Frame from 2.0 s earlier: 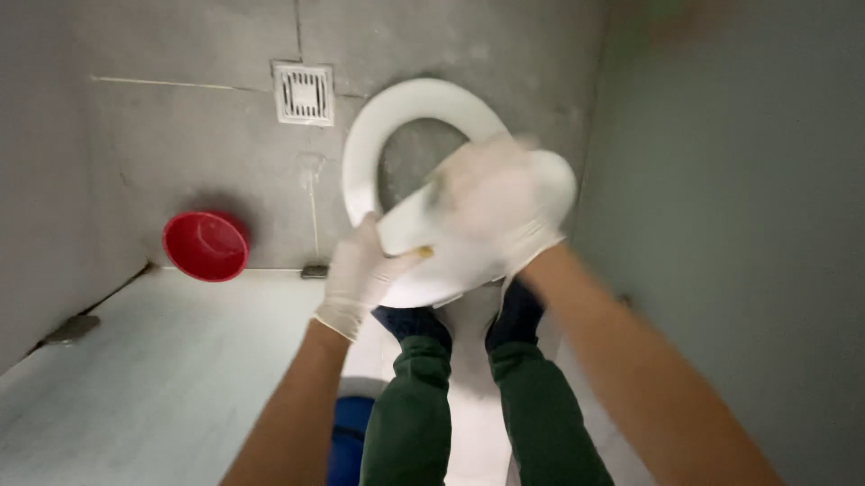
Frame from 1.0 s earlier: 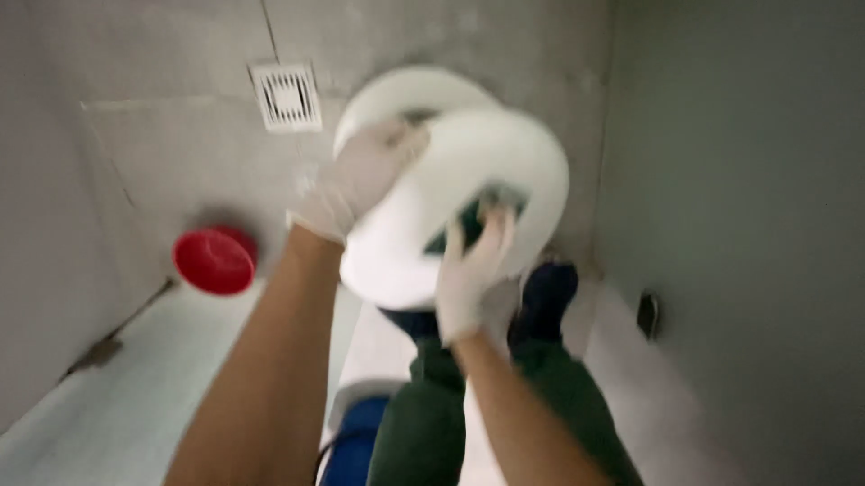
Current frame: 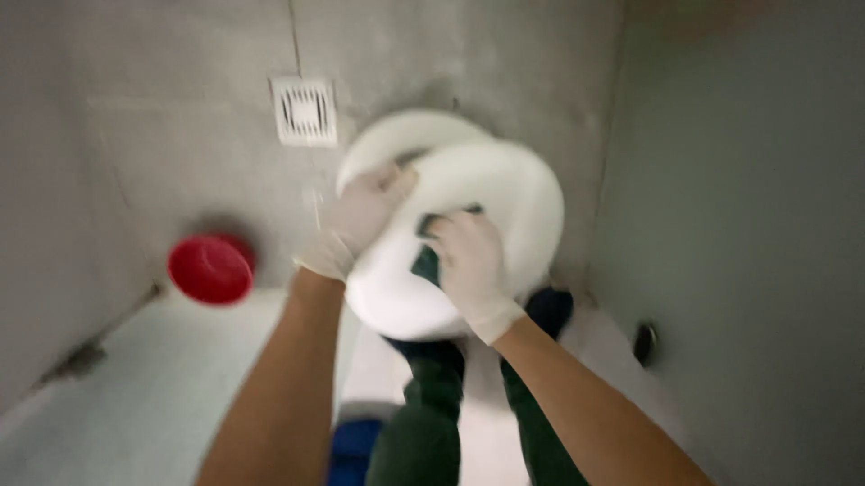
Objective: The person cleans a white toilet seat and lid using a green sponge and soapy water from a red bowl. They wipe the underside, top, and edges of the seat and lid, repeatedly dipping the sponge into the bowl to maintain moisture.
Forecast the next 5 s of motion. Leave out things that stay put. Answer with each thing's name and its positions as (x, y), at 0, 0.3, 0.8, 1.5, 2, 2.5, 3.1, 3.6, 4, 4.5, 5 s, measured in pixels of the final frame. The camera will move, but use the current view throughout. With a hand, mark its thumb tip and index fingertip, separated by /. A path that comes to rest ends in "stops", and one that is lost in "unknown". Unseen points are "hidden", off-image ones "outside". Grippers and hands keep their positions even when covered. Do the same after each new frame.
white toilet seat with lid: (450, 223) (438, 237) (427, 240) (402, 239) (418, 226) (412, 228) (406, 224) (459, 198) (470, 222) (491, 246) (503, 288)
green sponge: (439, 246) (440, 250) (418, 239) (395, 259) (408, 302) (422, 237) (456, 224) (489, 210) (448, 282) (469, 294) (676, 438)
left hand: (412, 175)/(412, 184) (416, 178)/(413, 184) (420, 172)/(422, 174) (412, 172)/(413, 176) (417, 173)/(415, 170) (425, 170)/(421, 167) (403, 161)/(409, 158) (397, 156)/(393, 163) (400, 182)/(394, 193) (423, 205)/(410, 204) outside/(624, 471)
right hand: (435, 239)/(429, 227) (404, 260)/(402, 248) (381, 272)/(369, 259) (384, 306)/(355, 292) (408, 325)/(376, 317) (390, 292)/(362, 271) (465, 262)/(431, 252) (439, 238)/(456, 203) (460, 276)/(466, 273) (502, 270)/(497, 269) (665, 376)/(651, 336)

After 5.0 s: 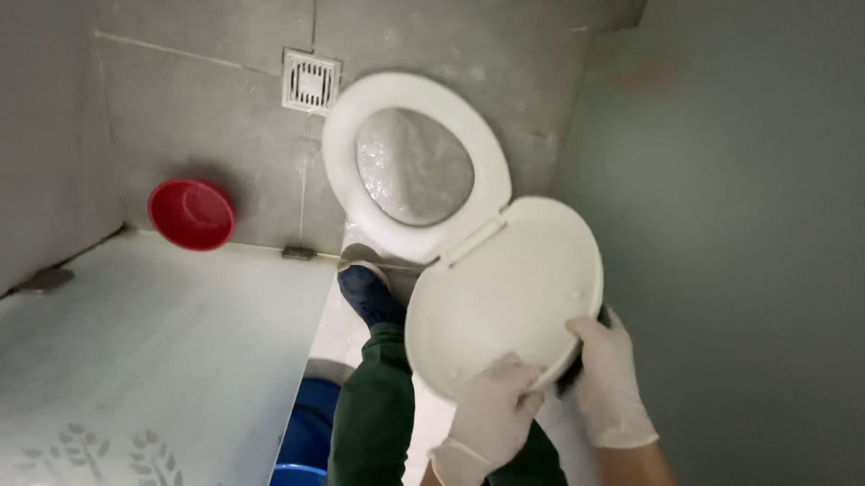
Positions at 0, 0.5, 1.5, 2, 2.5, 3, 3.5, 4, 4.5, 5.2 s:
white toilet seat with lid: (466, 240) (434, 224) (450, 204) stops
green sponge: (578, 362) (654, 321) (482, 206) (500, 144) (481, 135) (413, 147) (423, 130) (434, 174) (417, 168) (399, 204)
red plastic bowl: (191, 215) (191, 215) (191, 215) (191, 215) (191, 215) (260, 172) (433, 137) (446, 154) (425, 163) (265, 171)
left hand: (532, 394)/(540, 379) (402, 291)/(409, 283) (359, 185)/(341, 187) (382, 184)/(345, 196) (270, 185)/(212, 189) (290, 204)/(280, 204) (406, 182)/(407, 182) (423, 204)/(423, 202) (397, 201)/(398, 199) (290, 213)/(258, 188)
right hand: (575, 313)/(570, 293) (604, 281)/(613, 228) (470, 233)/(455, 233) (507, 146)/(504, 138) (487, 147)/(482, 127) (423, 154)/(423, 137) (417, 158)/(409, 132) (447, 179)/(446, 171) (428, 183)/(419, 165) (405, 223)/(391, 205)

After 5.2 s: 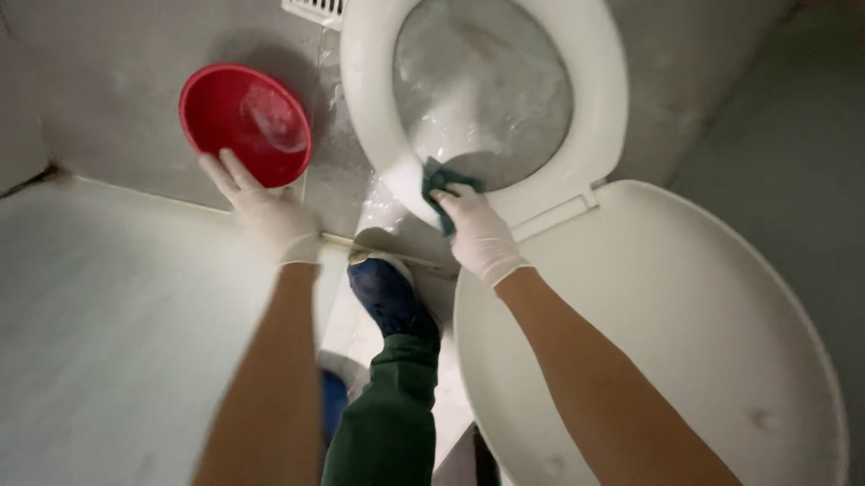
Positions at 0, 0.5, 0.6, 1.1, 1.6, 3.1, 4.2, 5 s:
white toilet seat with lid: (568, 229) (554, 226) (553, 228) (786, 336) hidden (608, 328) (429, 265) (446, 267)
green sponge: (446, 192) (420, 197) (421, 201) (400, 142) (476, 292) (345, 261) (382, 288) (310, 313)
left hand: (286, 185)/(237, 145) (386, 127)/(361, 139) (379, 125)/(362, 136) (322, 10)/outside (644, 473)/(609, 311) (270, 403)/(238, 366) (283, 469)/(227, 389) (352, 448)/(324, 389)
right hand: (450, 221)/(435, 191) (430, 192)/(433, 143) (428, 188)/(425, 145) (396, 138)/(417, 56) (486, 193)/(455, 80) (354, 266)/(367, 238) (373, 301)/(400, 263) (217, 449)/(236, 450)

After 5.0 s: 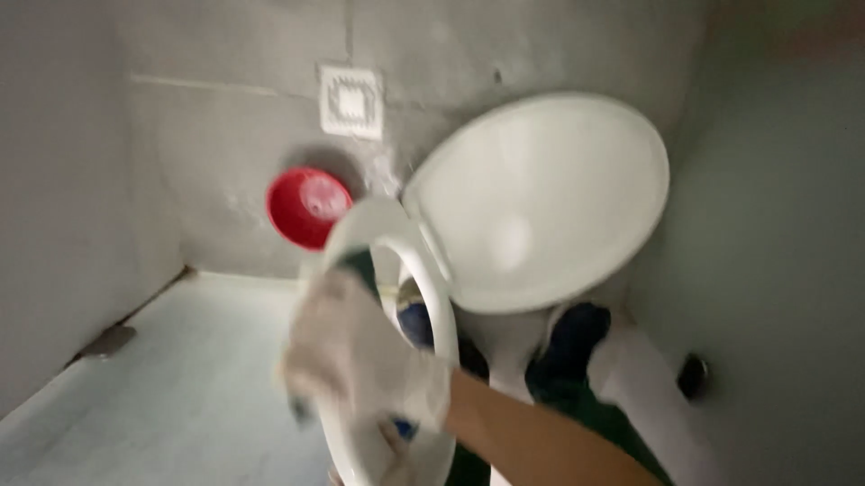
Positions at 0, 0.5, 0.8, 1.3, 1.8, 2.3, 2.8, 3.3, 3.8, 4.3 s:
green sponge: (345, 290) (398, 247) (349, 279) (361, 246) (353, 282) (326, 259) (322, 341) (426, 331) (405, 452) (439, 445)
left hand: (408, 445)/(378, 396) (426, 449)/(397, 413) (419, 459)/(389, 414) (418, 458)/(396, 423) (430, 454)/(403, 426) (431, 460)/(409, 435) (420, 438)/(401, 418) (438, 463)/(399, 415) (400, 453)/(384, 423) (399, 428)/(420, 404)
right hand: (293, 379)/(306, 385) (392, 202)/(377, 190) (332, 295)/(345, 236) (370, 230)/(397, 175) (363, 252)/(359, 242) (326, 243)/(313, 210) (329, 312)/(310, 304) (429, 327)/(446, 290) (425, 456)/(411, 430) (451, 427)/(423, 432)

